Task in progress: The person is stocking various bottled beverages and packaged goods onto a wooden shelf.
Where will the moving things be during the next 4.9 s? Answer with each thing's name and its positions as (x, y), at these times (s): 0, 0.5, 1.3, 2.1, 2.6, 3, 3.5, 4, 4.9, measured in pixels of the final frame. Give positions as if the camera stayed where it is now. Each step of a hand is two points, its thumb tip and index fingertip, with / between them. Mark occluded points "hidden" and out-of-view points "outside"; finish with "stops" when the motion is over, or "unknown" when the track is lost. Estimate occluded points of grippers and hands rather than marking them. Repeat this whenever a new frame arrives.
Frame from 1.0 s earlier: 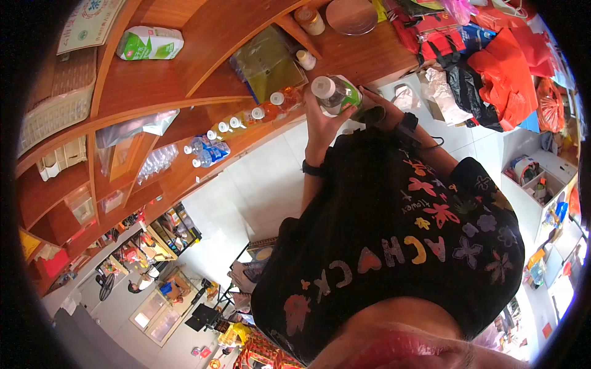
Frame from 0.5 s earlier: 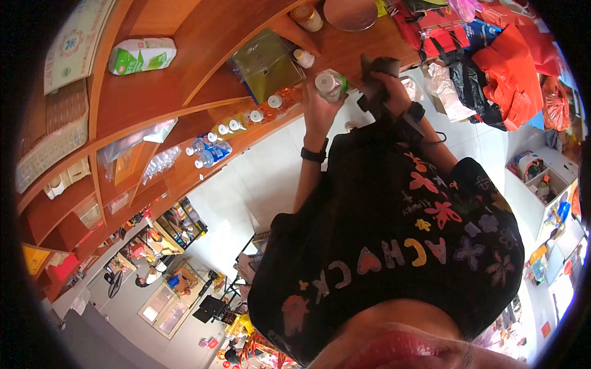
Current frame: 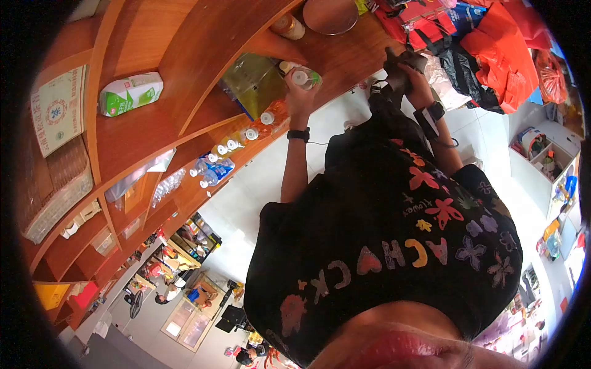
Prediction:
large white and green bottle: (131, 94) (131, 94) (134, 93) (142, 118) (222, 171) (270, 200) (291, 229) (264, 223) (268, 191)
gray cleaning cloth: (403, 70) (383, 83) (376, 90) (375, 99) (308, 110) (294, 181) (318, 206) (339, 172) (323, 162)
left hand: (318, 83)/(293, 71) (309, 88)/(283, 78) (124, 99)/(105, 112) (123, 122)/(116, 126) (208, 190)/(194, 196) (280, 213)/(263, 217) (284, 248)/(272, 237) (244, 250)/(235, 231) (243, 212)/(239, 204)
right hand: (397, 82)/(394, 63) (381, 93)/(376, 72) (380, 77)/(369, 73) (376, 93)/(367, 83) (322, 155)/(315, 144) (284, 194)/(276, 176) (288, 197)/(285, 197) (306, 174)/(302, 161) (311, 150)/(309, 143)

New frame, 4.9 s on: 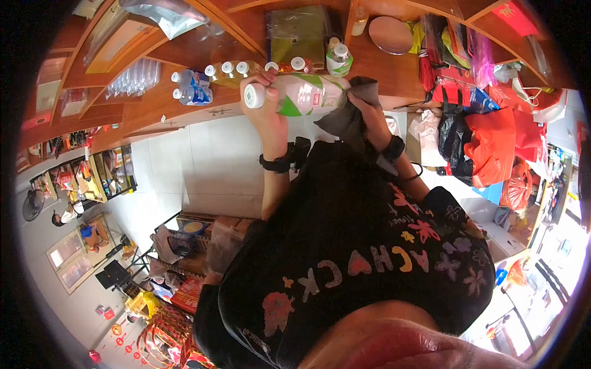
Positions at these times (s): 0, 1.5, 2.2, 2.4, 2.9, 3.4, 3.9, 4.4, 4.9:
large white and green bottle: (300, 95) (302, 110) (381, 77) (384, 79) (377, 67) (375, 65) stops
gray cleaning cloth: (351, 113) (343, 120) (407, 107) (412, 112) (423, 101) (435, 50) outside outside outside
left hand: (273, 86)/(267, 82) (297, 93)/(286, 89) (404, 79)/(405, 71) (402, 80)/(407, 72) (399, 64)/(402, 57) (395, 60)/(394, 52) (361, 39)/(361, 24) outside (192, 5)/(157, 5)
right hand: (353, 95)/(348, 90) (339, 95)/(335, 93) (418, 101)/(412, 93) (424, 110)/(421, 101) (429, 96)/(426, 91) (440, 57)/(433, 53) outside/(453, 1) outside outside

